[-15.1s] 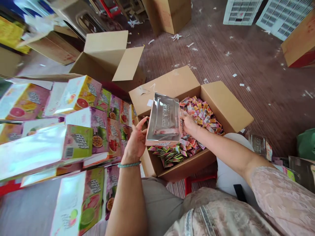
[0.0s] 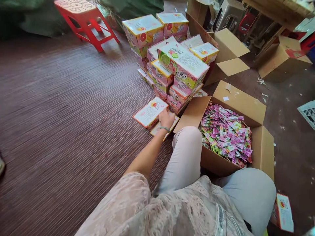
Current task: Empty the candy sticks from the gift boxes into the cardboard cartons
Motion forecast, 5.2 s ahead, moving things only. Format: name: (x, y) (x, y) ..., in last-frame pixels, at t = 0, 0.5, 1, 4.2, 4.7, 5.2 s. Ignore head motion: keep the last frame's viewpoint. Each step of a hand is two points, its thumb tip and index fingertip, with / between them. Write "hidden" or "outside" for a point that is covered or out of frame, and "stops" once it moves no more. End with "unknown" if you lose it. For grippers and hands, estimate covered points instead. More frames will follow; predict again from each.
yellow and pink grapefruit gift box: (165, 127) (167, 125) (159, 118) (243, 116) (237, 108) (236, 100)
left hand: (176, 113)/(172, 111) (171, 132)/(162, 121) (152, 127)/(148, 111) (247, 106)/(237, 109) (233, 100)/(230, 94) (231, 96)/(230, 91)

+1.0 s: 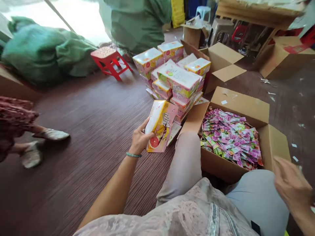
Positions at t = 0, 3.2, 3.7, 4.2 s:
yellow and pink grapefruit gift box: (160, 126) (239, 115) (230, 108) (227, 101)
left hand: (154, 134)/(151, 121) (238, 105)/(232, 109) (223, 101)/(222, 97) (221, 98)/(221, 94)
right hand: (272, 163)/(272, 151) (260, 124)/(251, 130) (259, 113)/(241, 116) (224, 137)/(226, 129)

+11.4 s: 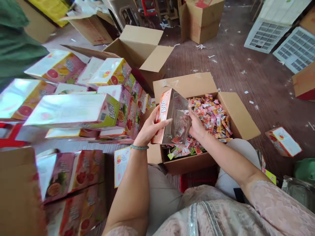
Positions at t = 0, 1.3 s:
orange and white gift box: (172, 118) (158, 110)
left hand: (169, 120)/(164, 105) (152, 111)/(149, 101)
right hand: (187, 106)/(186, 113) (187, 128)/(186, 126)

